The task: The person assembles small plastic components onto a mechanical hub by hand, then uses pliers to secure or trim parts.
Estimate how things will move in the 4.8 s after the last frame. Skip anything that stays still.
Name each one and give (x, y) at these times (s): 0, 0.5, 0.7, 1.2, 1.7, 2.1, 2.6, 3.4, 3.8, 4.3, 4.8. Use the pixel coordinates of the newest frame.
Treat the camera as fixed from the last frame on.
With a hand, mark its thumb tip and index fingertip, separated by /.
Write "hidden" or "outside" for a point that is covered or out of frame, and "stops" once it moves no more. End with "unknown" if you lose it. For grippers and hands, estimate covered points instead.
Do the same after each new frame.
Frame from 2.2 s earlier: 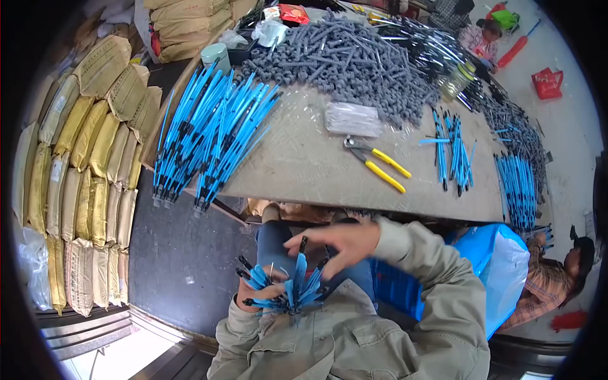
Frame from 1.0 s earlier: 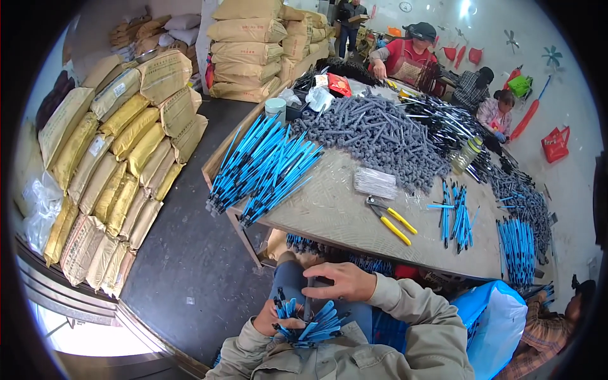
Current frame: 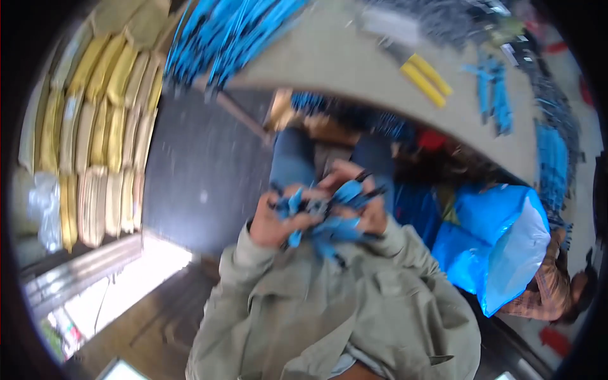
bundle of blue umbrella ribs: (321, 214) (321, 227) (321, 223) (316, 225) (314, 228) (309, 226) (311, 232) (315, 242) (311, 244) (305, 243) (290, 216)
grey plastic hub: (318, 205) (318, 214) (319, 211) (313, 211) (314, 217) (311, 216) (313, 221) (317, 233) (315, 234) hidden hidden
left hand: (316, 221)/(322, 199) (316, 231)/(313, 212) (316, 227)/(306, 210) (314, 232)/(300, 215) (307, 234)/(301, 218) (305, 233)/(301, 214) (307, 237)/(306, 211) (297, 244)/(301, 237) (300, 241)/(295, 231) (293, 239)/(294, 228) (291, 193)/(295, 187)
right hand: (332, 219)/(336, 164) (323, 219)/(321, 199) (324, 214)/(320, 205) (318, 219)/(311, 202) (319, 212)/(306, 208) (318, 223)/(306, 201) (317, 234)/(315, 203) (327, 244)/(319, 223) (323, 248)/(315, 226) (320, 244)/(309, 215) (301, 226)/(297, 205)

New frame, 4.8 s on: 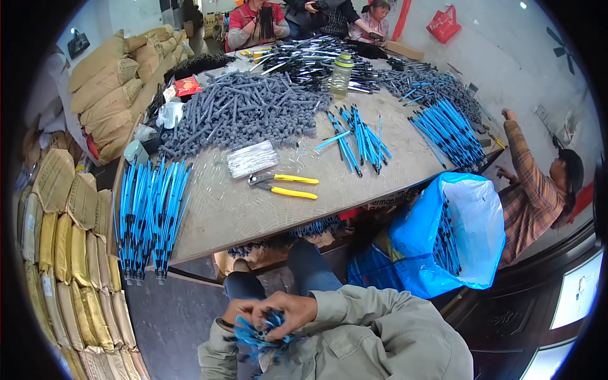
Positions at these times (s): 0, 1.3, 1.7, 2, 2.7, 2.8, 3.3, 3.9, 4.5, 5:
bundle of blue umbrella ribs: (263, 334) (263, 308) (261, 308) (262, 311) (260, 323) (261, 323) (260, 324) (264, 325) (268, 328) (241, 323)
grey plastic hub: hidden (266, 309) (263, 307) (264, 311) (257, 324) (258, 323) (259, 326) (264, 328) (266, 333) (246, 329)
left hand: (257, 318)/(258, 313) (261, 317)/(258, 304) (265, 314)/(260, 305) (265, 317)/(260, 307) (258, 327)/(257, 316) (260, 326)/(259, 317) (268, 329)/(262, 321) (273, 328)/(269, 321) (277, 333)/(267, 322) (262, 323)/(248, 317)
right hand: (270, 338)/(259, 325) (271, 309)/(270, 297) (265, 313)/(269, 301) (265, 317)/(274, 304) (279, 316)/(269, 315) (275, 320)/(268, 320) (274, 326)/(275, 328) (277, 320)/(285, 323) (274, 326)/(287, 324) (278, 234)/(281, 226)

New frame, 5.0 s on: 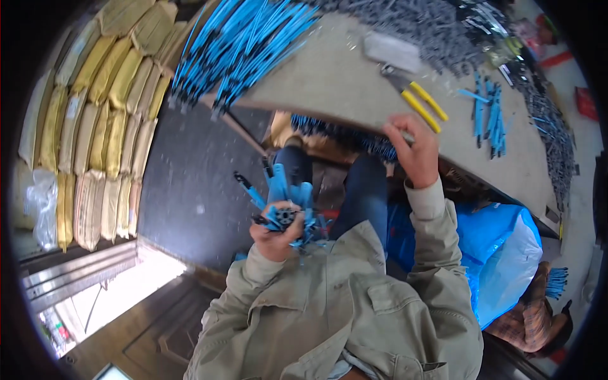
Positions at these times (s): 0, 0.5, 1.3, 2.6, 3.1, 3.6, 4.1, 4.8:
bundle of blue umbrella ribs: (283, 207) (293, 194) (295, 211) (291, 228) (295, 223) (299, 227) (299, 226) (302, 222)
grey plastic hub: (284, 217) (285, 200) (293, 214) (290, 232) (294, 227) (299, 232) (299, 230) (300, 226)
yellow-handled pliers: (413, 96) (410, 88) (355, 184) (341, 241) (346, 241) (353, 242) (352, 238) (345, 218)
left hand: (304, 219)/(295, 205) (300, 204)/(296, 190) (316, 231)/(313, 203) (309, 254)/(318, 220) (312, 252)/(319, 218) (315, 255)/(324, 222) (315, 255)/(323, 220) (323, 248)/(318, 211)
right hand: (384, 138)/(392, 133) (408, 103)/(424, 102) (362, 167)/(352, 157) (374, 259)/(355, 242) (380, 258)/(356, 235) (375, 259)/(354, 238) (366, 248)/(355, 222) (371, 227)/(354, 206)

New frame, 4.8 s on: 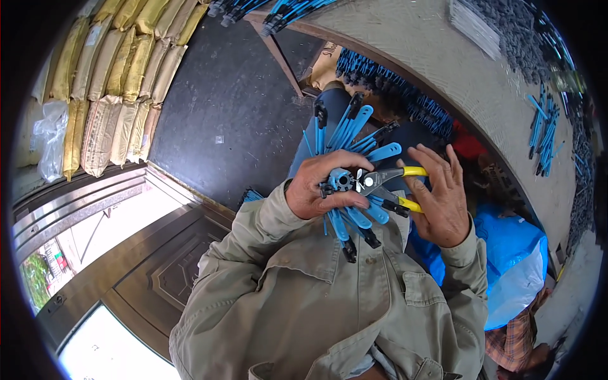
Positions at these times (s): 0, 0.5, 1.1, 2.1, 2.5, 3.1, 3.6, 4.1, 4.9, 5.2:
bundle of blue umbrella ribs: (346, 177) (335, 168) (337, 169) (349, 171) (346, 181) (347, 178) (367, 144) outside outside outside
grey plastic hub: (343, 180) (333, 172) (336, 172) (347, 174) (342, 185) (343, 183) (368, 150) (216, 88) hidden hidden
yellow-handled pliers: (391, 183) (378, 183) (385, 176) (394, 179) (411, 194) (409, 192) (486, 111) (488, 85) (488, 94) (488, 94)
loose bunch of blue umbrella ribs: hidden hidden hidden hidden hidden hidden hidden hidden (565, 139) (550, 128)
left hand: (362, 212)/(368, 168) (354, 204)/(358, 163) (358, 203)/(361, 160) (366, 204)/(371, 167) (350, 222)/(363, 182) (354, 221)/(367, 179) (371, 172)/(375, 141) unknown
right hand: (415, 201)/(406, 173) (391, 207)/(388, 182) (408, 196)/(401, 167) (418, 191)/(424, 180) (426, 219)/(427, 201) (424, 212)/(420, 193) (480, 131)/(491, 120) (489, 101)/(499, 102) (529, 126)/(533, 128) (539, 122)/(543, 135)

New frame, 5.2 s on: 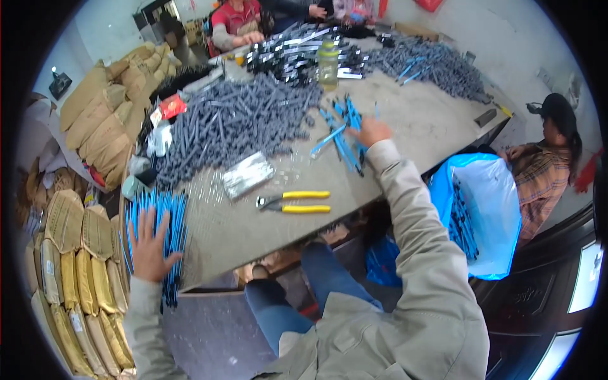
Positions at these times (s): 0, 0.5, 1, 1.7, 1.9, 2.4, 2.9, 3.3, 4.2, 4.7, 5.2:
loose bunch of blue umbrella ribs: (355, 122) (350, 91) (249, 268) (259, 269) (250, 266) (252, 274) (259, 264) (275, 273) (247, 289) (242, 269) (224, 270)
blue umbrella rib with black joints: hidden hidden hidden (359, 134) (359, 134) (351, 115) (372, 195) (299, 276) hidden hidden hidden
blue umbrella rib with black joints: hidden hidden hidden hidden hidden hidden (360, 134) (360, 134) (357, 129) (301, 181) (217, 288)
left hand: (177, 257)/(165, 215) (232, 289)/(224, 261) (224, 250)/(230, 234) (230, 234)/(235, 228) (220, 238)/(225, 233) (230, 255)/(237, 250) (234, 242)/(253, 234) (242, 253)/(253, 245) (233, 271)/(241, 262) (241, 248)/(247, 236) (227, 242)/(231, 234)
right hand: (350, 131)/(364, 128) (354, 113)/(354, 112) (296, 284)/(279, 285) (287, 268)/(285, 268) (328, 162)/(328, 162) (355, 120)/(355, 121) (366, 223)/(366, 226) (310, 278)/(305, 277) (355, 130)/(361, 128) (337, 189)/(339, 187) (299, 269)/(287, 260)

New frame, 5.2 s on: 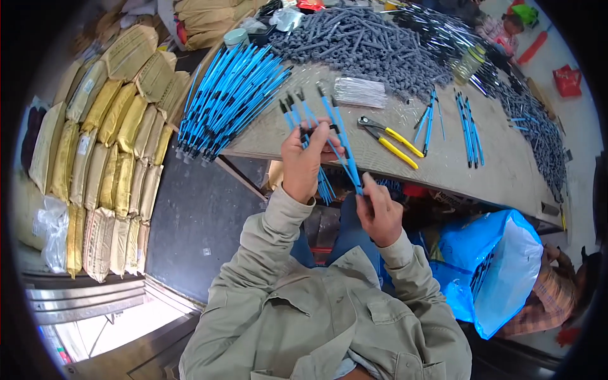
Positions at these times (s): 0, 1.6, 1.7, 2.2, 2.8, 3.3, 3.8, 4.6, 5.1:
loose bunch of blue umbrella ribs: (308, 147) (344, 155) (342, 156) (337, 168) (328, 166) (326, 162) (347, 147) (336, 171) (331, 164)
blue umbrella rib with black joints: (428, 122) (375, 182) (371, 181) (347, 171) hidden hidden hidden hidden hidden
blue umbrella rib with black joints: (474, 129) (474, 129) (474, 129) (474, 129) (470, 124) (479, 126) (383, 145) hidden hidden
blue umbrella rib with black joints: (465, 129) (465, 129) (465, 129) (465, 129) (465, 129) (465, 129) (465, 129) (473, 127) (369, 149)
left hand: (324, 127)/(327, 125) (360, 134)/(367, 132) (358, 135)/(364, 133) (348, 144)/(341, 135) (306, 152)/(310, 139) (331, 150)/(335, 141) (353, 133)/(356, 122) (339, 149)/(346, 145) (338, 147)/(345, 136)
right hand: (361, 199)/(362, 181) (392, 206)/(381, 208) (389, 206)/(378, 208) (351, 207)/(350, 204) (471, 132)/(478, 133) (476, 151)/(477, 149) (388, 191)/(392, 183) (467, 147)/(471, 146) (392, 196)/(392, 191)

